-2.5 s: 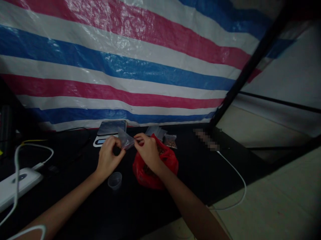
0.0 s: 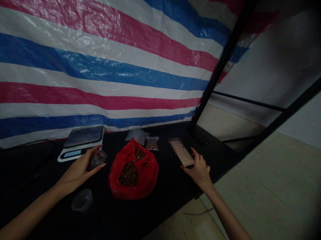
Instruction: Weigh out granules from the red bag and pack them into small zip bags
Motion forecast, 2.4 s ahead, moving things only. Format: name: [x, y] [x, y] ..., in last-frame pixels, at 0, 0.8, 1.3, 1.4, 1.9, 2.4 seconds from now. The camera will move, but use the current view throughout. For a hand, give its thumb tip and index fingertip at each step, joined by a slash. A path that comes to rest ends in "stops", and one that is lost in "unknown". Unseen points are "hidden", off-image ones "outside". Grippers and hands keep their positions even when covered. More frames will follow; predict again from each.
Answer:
smartphone with lit screen: [182, 153] [174, 168] stops
right hand: [183, 164]/[192, 148] [181, 149]/[176, 144] [179, 151]/[173, 150] [180, 152]/[172, 151] [182, 156]/[171, 152] [181, 154]/[171, 153]

